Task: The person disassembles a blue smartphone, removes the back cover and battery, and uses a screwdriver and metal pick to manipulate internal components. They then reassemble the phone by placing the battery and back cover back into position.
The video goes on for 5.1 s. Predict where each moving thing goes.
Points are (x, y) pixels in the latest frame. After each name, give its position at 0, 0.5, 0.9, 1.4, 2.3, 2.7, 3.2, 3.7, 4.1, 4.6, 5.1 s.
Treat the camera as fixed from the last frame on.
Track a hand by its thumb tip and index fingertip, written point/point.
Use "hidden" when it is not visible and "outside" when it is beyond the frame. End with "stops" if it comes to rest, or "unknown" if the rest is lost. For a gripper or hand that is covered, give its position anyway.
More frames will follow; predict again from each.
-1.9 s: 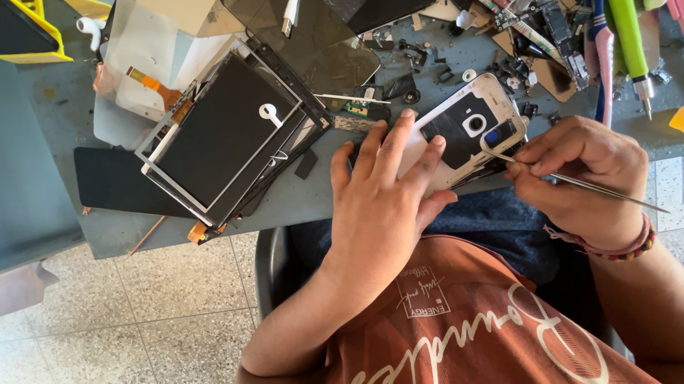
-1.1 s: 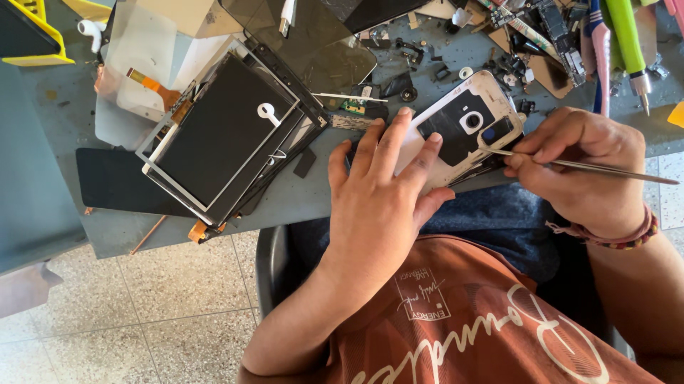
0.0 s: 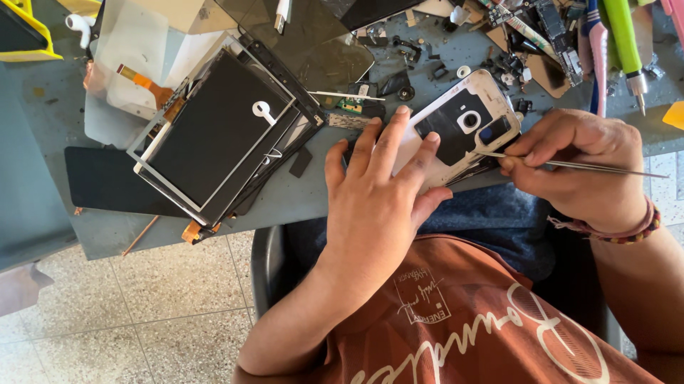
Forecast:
metal tweezers: (572, 164) (573, 165) (568, 163) (561, 170) (570, 173) (568, 182) (528, 189) (494, 196) (502, 183) (510, 181) (506, 185)
right hand: (512, 164)/(532, 166) (515, 160)/(539, 165) (513, 165)/(533, 167) (504, 166)/(528, 165) (514, 165)/(539, 167) (509, 179)/(528, 171) (500, 158)/(493, 144) (505, 159)/(502, 149) (513, 156)/(502, 133) (515, 166)/(490, 137) (509, 159)/(499, 136)

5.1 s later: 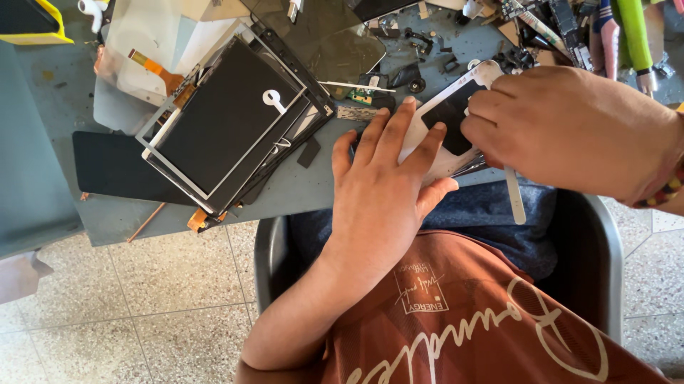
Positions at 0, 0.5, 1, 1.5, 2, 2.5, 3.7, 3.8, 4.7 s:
blue phone back cover with pale inside: (450, 129) (450, 128) (451, 130) (448, 136) (444, 137) (445, 137) (438, 138) stops
metal tweezers: (511, 179) (520, 169) (650, 141) (608, 142) (534, 155) (553, 160) (562, 158) (566, 160) (560, 150)
left hand: (453, 183)/(437, 128) (453, 183)/(436, 128) (450, 184)/(438, 128) (443, 192)/(433, 135) (441, 193)/(429, 136) (443, 195)/(429, 138) (472, 179)/(479, 140) stops
right hand: (514, 153)/(505, 130) (500, 147)/(493, 118) (577, 122)/(559, 82) (561, 125)/(590, 127) (490, 136)/(517, 138) (512, 136)/(536, 142) (519, 128)/(542, 141) (521, 128)/(548, 141) (511, 114)/(534, 122)

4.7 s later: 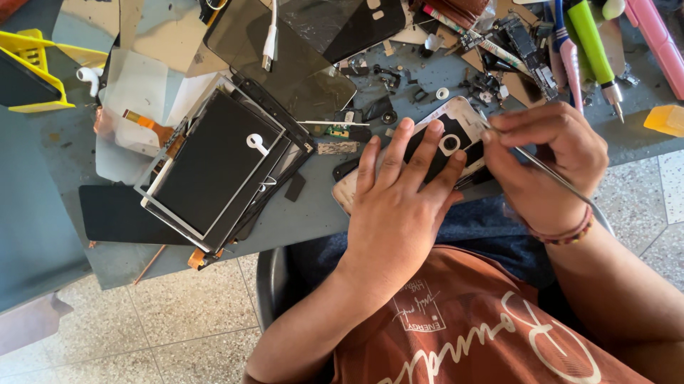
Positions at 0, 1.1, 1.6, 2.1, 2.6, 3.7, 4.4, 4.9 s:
blue phone back cover with pale inside: (420, 158) (422, 157) (405, 175) (412, 167) (421, 162) (424, 159) (425, 161) (417, 165)
metal tweezers: (538, 163) (566, 151) (427, 128) (448, 117) (545, 123) (511, 167) (487, 186) (459, 165)
left hand: (457, 196)/(458, 156) (461, 206)/(465, 155) (422, 215)/(355, 139) (420, 217)/(356, 138) (422, 213)/(362, 139) (425, 209)/(422, 162) (426, 210)/(404, 152) (424, 212)/(390, 150)
right hand: (488, 131)/(509, 138) (541, 111)/(532, 122) (397, 150)/(398, 133) (421, 134)/(416, 130) (493, 117)/(496, 107) (482, 185)/(470, 172) (458, 208)/(433, 191) (412, 189)/(411, 143)

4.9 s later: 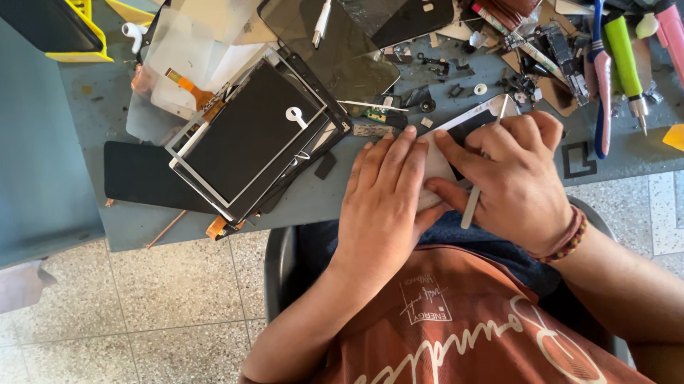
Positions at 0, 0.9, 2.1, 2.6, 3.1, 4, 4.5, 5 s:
blue phone back cover with pale inside: (445, 158) (453, 157) (495, 257) (478, 160) (456, 159) (463, 156) (467, 183) (482, 210)
black smartphone body with battery: hidden hidden (454, 138) (454, 138) (454, 138) (473, 154) (483, 178) (497, 202)
metal tweezers: (484, 162) (532, 186) hidden (641, 132) (592, 156) (586, 138) (596, 157) (603, 188)
left hand: (444, 206)/(421, 140) (447, 206)/(417, 140) (446, 261)/(478, 277) (404, 234)/(360, 172) (412, 225)/(373, 165) (414, 218)/(375, 158) (407, 217)/(365, 167) (411, 249)/(419, 220)
right hand: (434, 183)/(439, 138) (468, 228)/(479, 178) (587, 248)/(571, 213) (574, 138)/(563, 117) (530, 155)/(538, 128) (537, 154)/(538, 132) (550, 163)/(542, 157) (555, 195)/(539, 167)

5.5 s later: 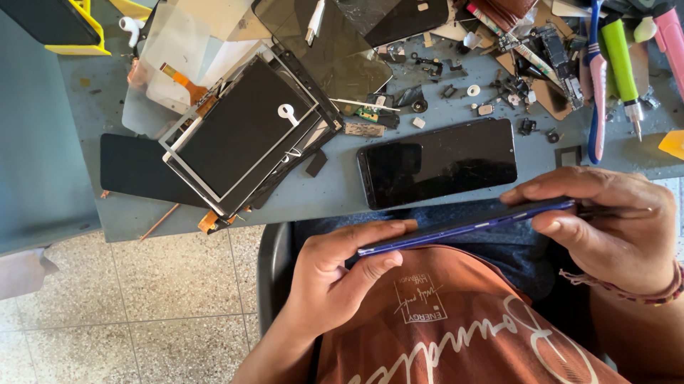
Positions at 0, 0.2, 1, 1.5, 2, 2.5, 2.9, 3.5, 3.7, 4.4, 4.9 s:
blue phone back cover with pale inside: (466, 228) (462, 219) (472, 173) (448, 157) (452, 161) (477, 166) (467, 143) (463, 160) (462, 176) (462, 182) (459, 185)
black smartphone body with battery: (464, 221) (458, 205) (461, 173) (445, 158) (452, 164) (463, 170) (426, 166) (373, 161) (381, 165) (389, 170) (391, 171)
metal tweezers: (615, 211) (599, 181) (524, 192) (523, 235) (510, 251) (510, 250) (540, 210) (541, 168) (522, 175) (589, 178) (508, 183)
left hand: (396, 256)/(401, 226) (401, 246)/(411, 222) (441, 232)/(421, 150) (459, 218)/(431, 127) (466, 221)/(426, 125) (481, 229)/(418, 124) (434, 206)/(414, 138) (356, 187)/(389, 152) (366, 190)/(394, 159) (377, 195)/(401, 166) (379, 199)/(405, 164)
right hand: (543, 224)/(539, 195) (530, 189)/(519, 169) (464, 212)/(475, 131) (467, 244)/(470, 178) (479, 235)/(473, 175) (498, 245)/(492, 161) (519, 209)/(502, 139) (510, 177)/(482, 145) (492, 178)/(479, 151) (561, 196)/(576, 193) (493, 178)/(512, 182)

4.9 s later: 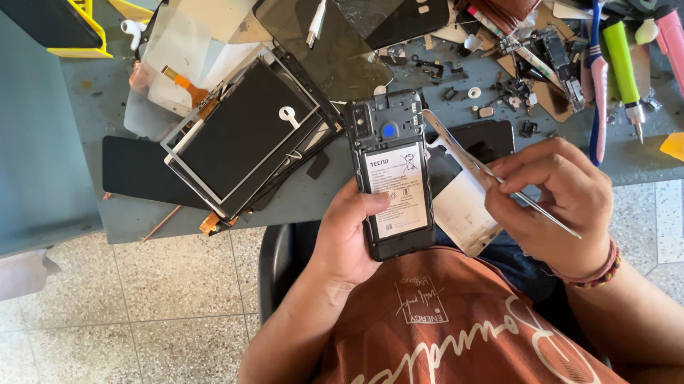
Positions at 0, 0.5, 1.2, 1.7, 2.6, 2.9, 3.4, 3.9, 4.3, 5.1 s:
blue phone back cover with pale inside: (460, 187) (458, 187) (463, 184) (460, 155) (429, 171) (438, 166) (455, 155) (470, 146) hidden hidden
black smartphone body with battery: (392, 175) (392, 176) (388, 175) (394, 166) (443, 123) (489, 120) (465, 167) (457, 178) (457, 175) (443, 179)
metal tweezers: (509, 186) (501, 188) (564, 195) (462, 222) (540, 217) (637, 162) (618, 189) (626, 221) (641, 170) (513, 197)
left hand: (380, 201)/(406, 166) (381, 200)/(407, 163) (375, 201)/(400, 163) (379, 180)/(403, 156) (328, 172)/(385, 120) (323, 170)/(368, 113) (389, 170)/(376, 124) (399, 172)/(379, 126) (396, 176)/(380, 129) (403, 170)/(410, 161)
right hand: (494, 180)/(513, 185) (487, 186)/(501, 191) (531, 180)/(524, 173) (400, 279)/(416, 190) (506, 173)/(496, 130) (571, 143)/(546, 113) (540, 177)/(517, 159) (532, 182)/(512, 160) (680, 162)/(627, 139) (464, 236)/(481, 164)

